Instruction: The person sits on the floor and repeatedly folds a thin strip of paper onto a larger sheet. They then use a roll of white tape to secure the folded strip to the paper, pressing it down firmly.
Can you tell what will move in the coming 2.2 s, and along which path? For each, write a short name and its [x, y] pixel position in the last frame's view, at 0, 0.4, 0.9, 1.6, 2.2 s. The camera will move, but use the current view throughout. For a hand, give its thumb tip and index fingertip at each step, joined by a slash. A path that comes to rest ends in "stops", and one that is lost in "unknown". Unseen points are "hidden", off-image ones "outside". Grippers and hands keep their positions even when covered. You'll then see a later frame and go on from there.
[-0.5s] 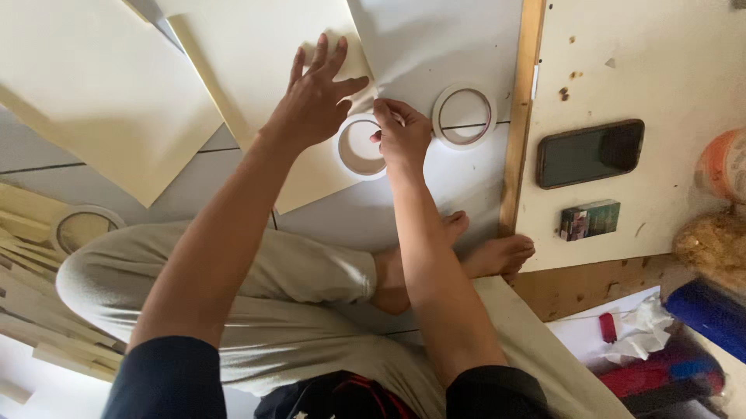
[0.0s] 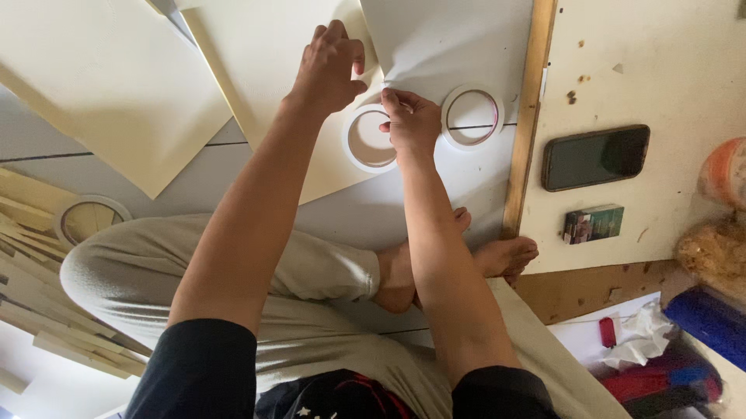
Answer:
white tape roll: [372, 137] [371, 137] [371, 137] [368, 139] [382, 178]
left hand: [362, 90]/[357, 72] [377, 86]/[358, 73] [373, 80]/[358, 70] [383, 90]/[359, 74] [380, 87]/[358, 70]
right hand: [385, 90]/[383, 93] [386, 89]/[382, 95] [387, 89]/[383, 94] [385, 94]/[380, 98] [402, 139]/[396, 143]

